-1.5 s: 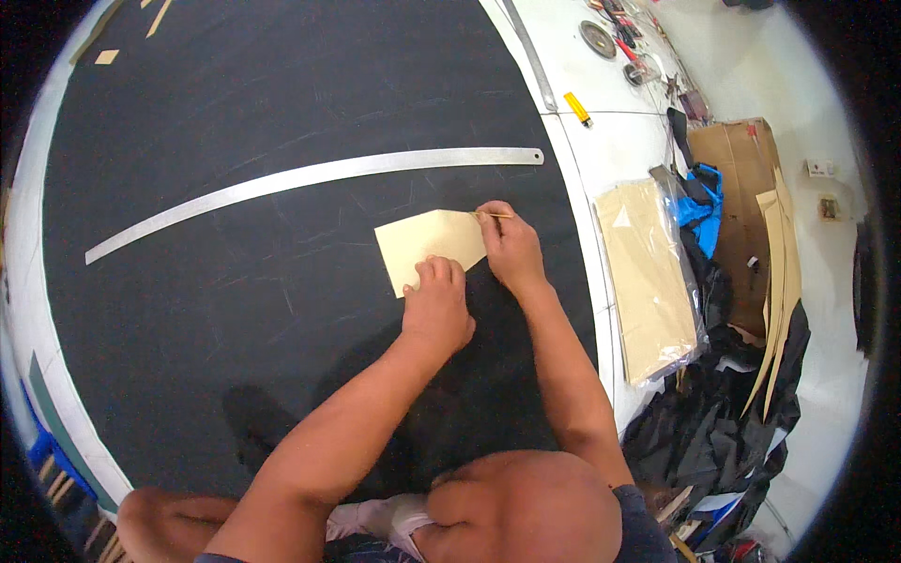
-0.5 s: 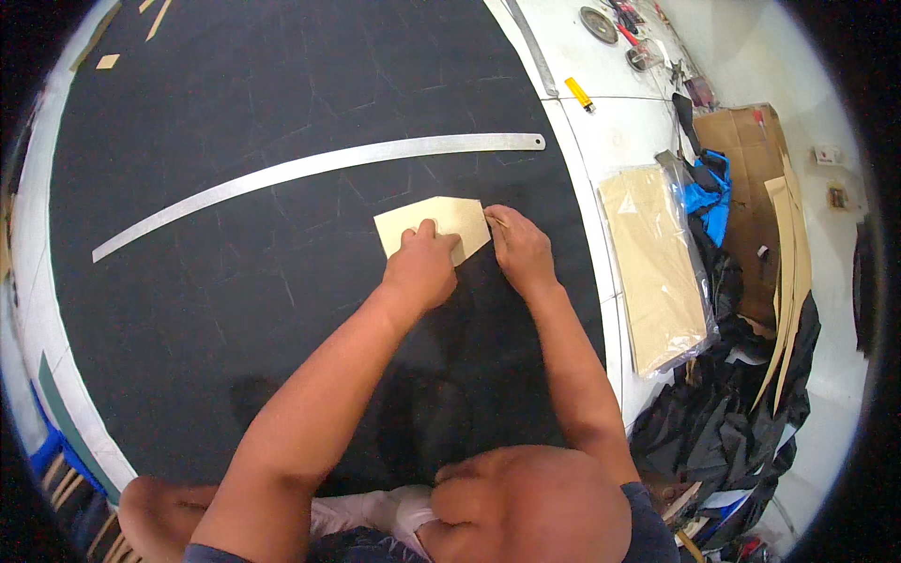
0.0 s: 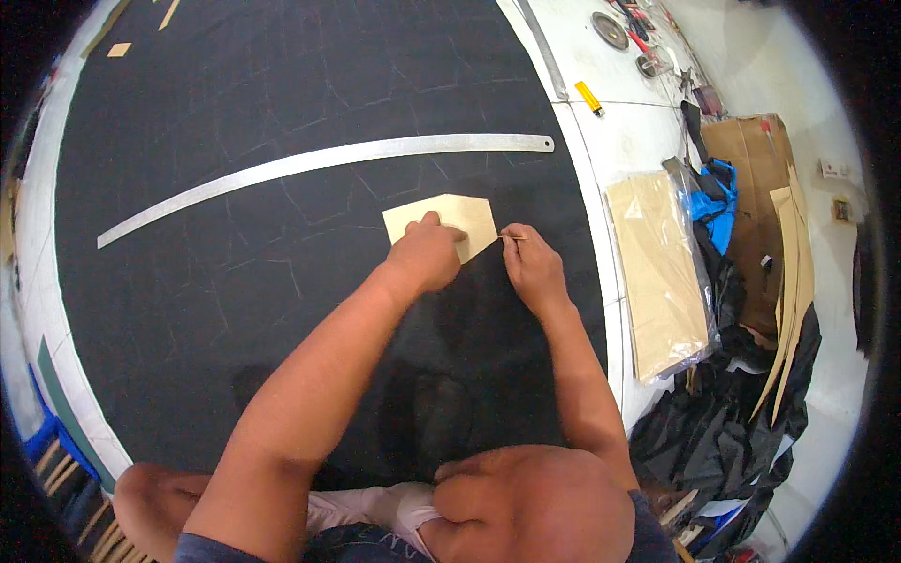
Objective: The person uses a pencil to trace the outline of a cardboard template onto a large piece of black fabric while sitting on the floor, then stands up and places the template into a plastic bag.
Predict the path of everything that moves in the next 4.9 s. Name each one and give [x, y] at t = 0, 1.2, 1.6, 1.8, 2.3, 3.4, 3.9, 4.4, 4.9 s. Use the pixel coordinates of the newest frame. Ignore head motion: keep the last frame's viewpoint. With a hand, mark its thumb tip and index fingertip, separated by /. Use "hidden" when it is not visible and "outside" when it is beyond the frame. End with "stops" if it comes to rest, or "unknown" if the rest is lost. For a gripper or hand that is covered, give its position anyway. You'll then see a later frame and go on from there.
tan cardboard template: [439, 229] [439, 229] [439, 229] [439, 229] [439, 229] [494, 193] [540, 197] stops
thin yellow pencil: [512, 236] [498, 252] [474, 265] [423, 281] [456, 272] [529, 221] [572, 198] [616, 222] [581, 252]
left hand: [446, 259]/[462, 239] [448, 249]/[465, 236] [439, 241]/[463, 235] [437, 242]/[465, 235] [444, 242]/[469, 237] [339, 206]/[351, 195] [410, 263]/[404, 229] [453, 281]/[432, 242] [442, 273]/[423, 238]
right hand: [508, 240]/[508, 232] [485, 259]/[485, 252] [468, 269]/[468, 262] [428, 285]/[428, 277] [447, 276]/[449, 268] [513, 230]/[518, 211] [570, 191]/[573, 180] [606, 226]/[613, 214] [568, 254]/[570, 236]

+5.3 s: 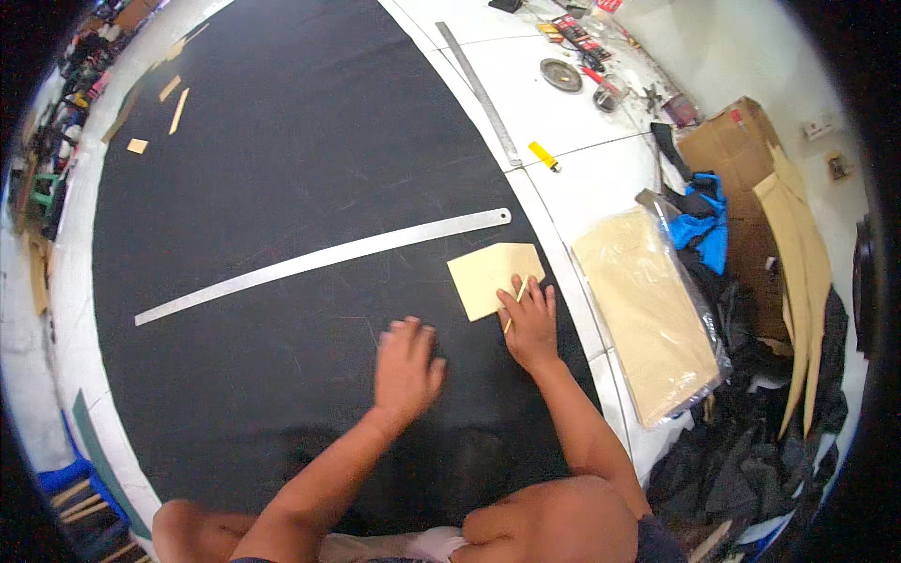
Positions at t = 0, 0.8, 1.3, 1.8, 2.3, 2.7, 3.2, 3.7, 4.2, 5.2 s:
thin yellow pencil: [515, 305] [539, 303] [541, 303] [540, 303] [539, 303] [540, 302] [544, 302] [481, 318] [480, 322] [461, 264]
left hand: [441, 362]/[428, 331] [527, 366]/[509, 318] unknown
right hand: [502, 312]/[502, 291] [527, 310]/[523, 293] [530, 308]/[525, 291] [528, 307]/[524, 291] [528, 308]/[523, 292] [527, 308]/[523, 292] [535, 303]/[531, 287] [486, 316]/[480, 314] [483, 324]/[480, 317] [458, 267]/[456, 261]

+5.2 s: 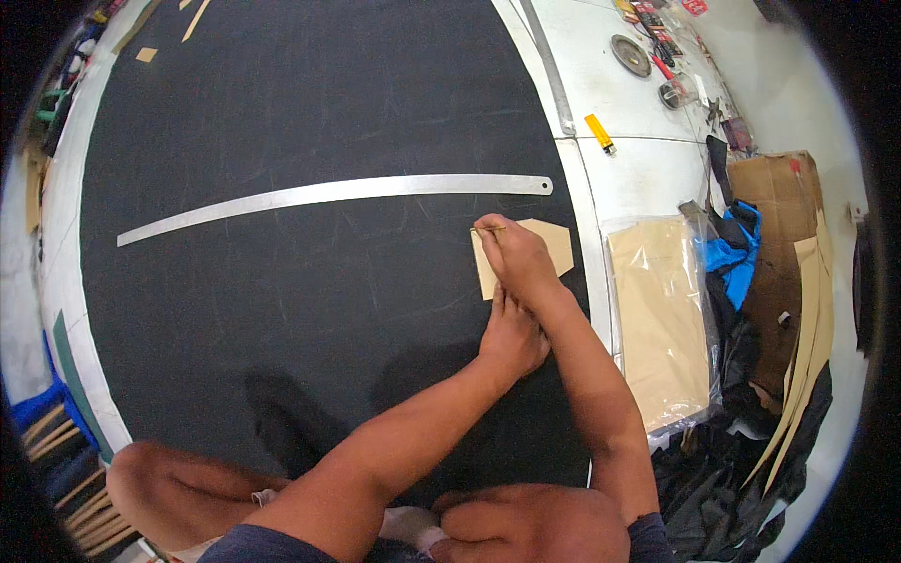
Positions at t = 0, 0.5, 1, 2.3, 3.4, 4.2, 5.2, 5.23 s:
thin yellow pencil: [487, 229] [513, 229] [552, 224] [583, 233] [580, 266] [558, 275] [516, 299] [511, 302]
left hand: [550, 330]/[547, 283] [541, 333]/[536, 283] [542, 337]/[532, 281] [541, 315]/[534, 266] [522, 269]/[529, 260] [526, 267]/[533, 260] stops
right hand: [483, 232]/[482, 225] [508, 228]/[506, 223] [537, 223]/[534, 218] [577, 233]/[575, 230] [578, 267]/[575, 261] [563, 276]/[564, 271] [516, 303]/[516, 295] [512, 305]/[511, 296]

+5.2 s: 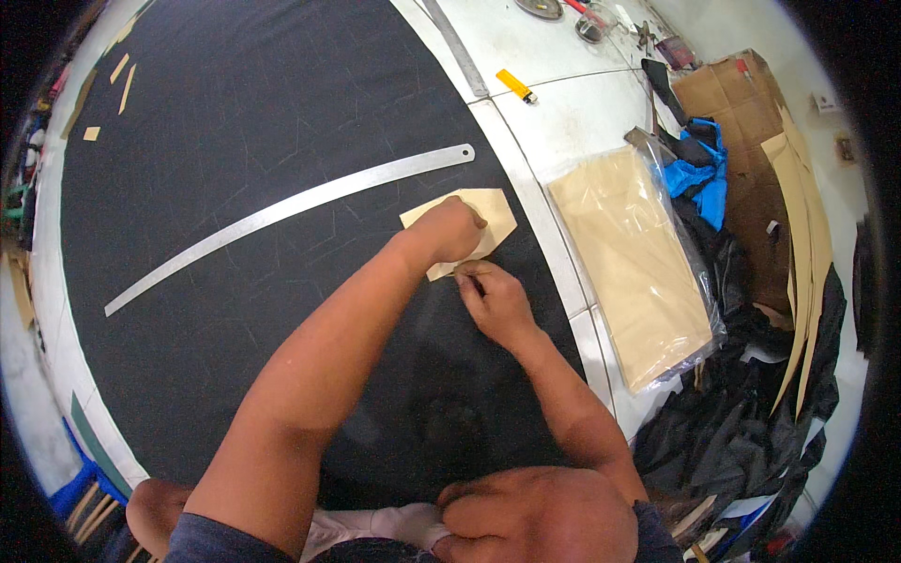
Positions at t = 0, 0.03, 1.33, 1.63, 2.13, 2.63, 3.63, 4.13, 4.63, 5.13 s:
tan cardboard template: [458, 229] [458, 229] [381, 292] [377, 342] [392, 338] [487, 284] [295, 368] [227, 388] [206, 384] [171, 395]
left hand: [474, 234]/[480, 225] [474, 234]/[481, 225] [365, 307]/[348, 263] [339, 384]/[329, 361] outside outside outside outside outside outside
right hand: [466, 277]/[465, 269] [462, 279]/[461, 272] [424, 325]/[452, 294] [410, 340]/[448, 309] [435, 343]/[454, 335] [521, 320]/[521, 324] [341, 384]/[348, 386] [263, 397]/[271, 398] [229, 391]/[235, 390] [182, 390]/[189, 386]

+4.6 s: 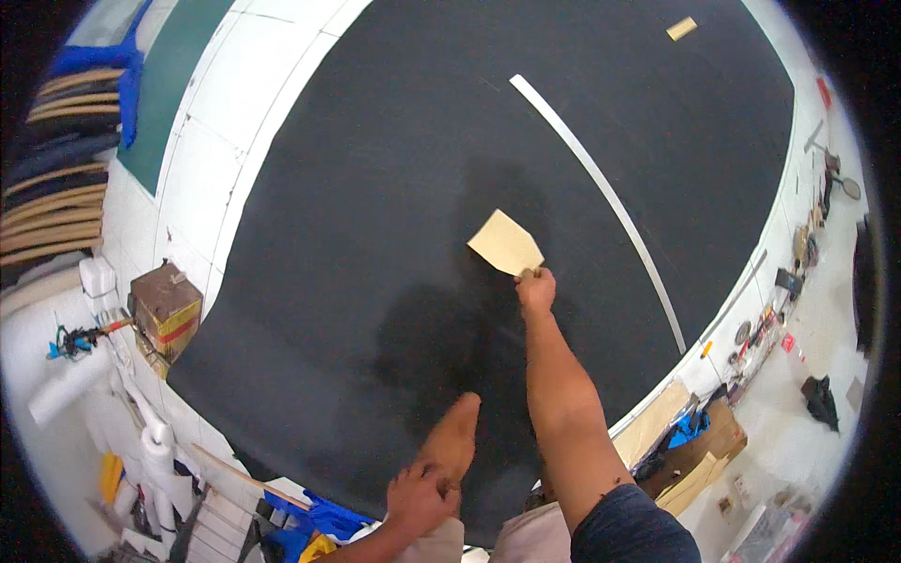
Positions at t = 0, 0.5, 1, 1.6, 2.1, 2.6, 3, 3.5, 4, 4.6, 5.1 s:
tan cardboard template: [505, 245] [455, 198] [394, 168] [329, 119] [357, 101] [396, 134] [410, 132] [456, 173] [498, 212] [531, 241] [574, 263]
left hand: [451, 489]/[436, 476] [443, 480]/[434, 467] [348, 449]/[339, 441] [250, 397]/[240, 374] [209, 374]/[210, 354] [209, 364]/[208, 347] [210, 366]/[207, 344] [231, 384]/[232, 360] [239, 393]/[238, 364] stops
right hand: [516, 271]/[516, 272] [479, 217]/[483, 221] [420, 180]/[427, 184] [347, 131]/[356, 138] [364, 131]/[365, 138] [397, 162]/[397, 168] [414, 166]/[412, 171] [455, 208]/[454, 211] [495, 242]/[491, 246] [530, 270]/[524, 269] [564, 291]/[557, 290]

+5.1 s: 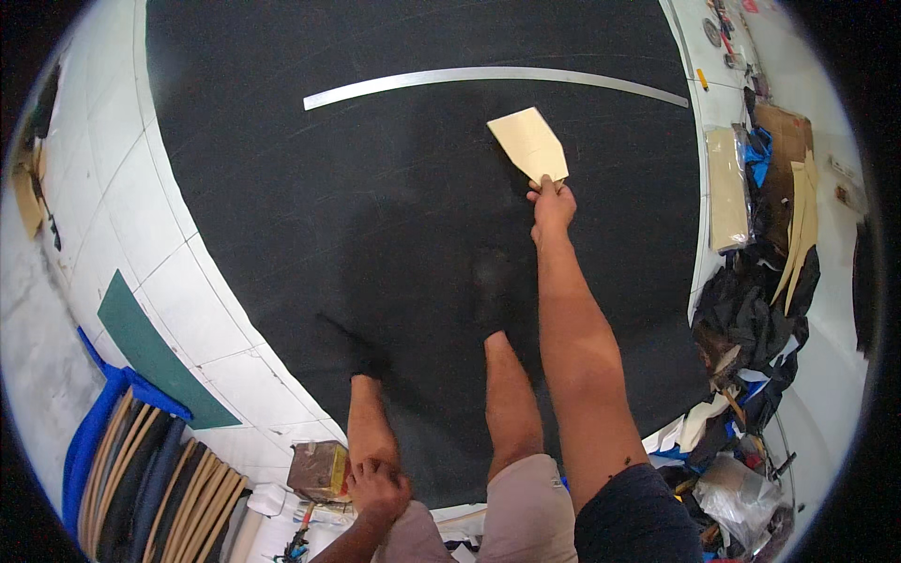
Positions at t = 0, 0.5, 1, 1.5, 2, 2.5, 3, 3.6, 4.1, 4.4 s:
tan cardboard template: [529, 145] [579, 138] [622, 134] [658, 129] [686, 132] [691, 91] [653, 77] [599, 74] [556, 78] [519, 67]
left hand: [400, 478]/[381, 465] [390, 474]/[375, 463] [394, 471]/[368, 461] [445, 487]/[410, 461] [443, 496]/[402, 465] [452, 489]/[412, 470] [457, 484]/[417, 476] [439, 461]/[395, 446] [419, 458]/[382, 443] [418, 457]/[381, 445]
right hand: [546, 176]/[541, 179] [590, 171]/[583, 173] [630, 166]/[625, 171] [664, 160]/[658, 162] [688, 162]/[682, 163] [701, 122]/[694, 124] [669, 112]/[661, 114] [626, 106]/[618, 110] [584, 105]/[577, 112] [555, 98]/[548, 105]

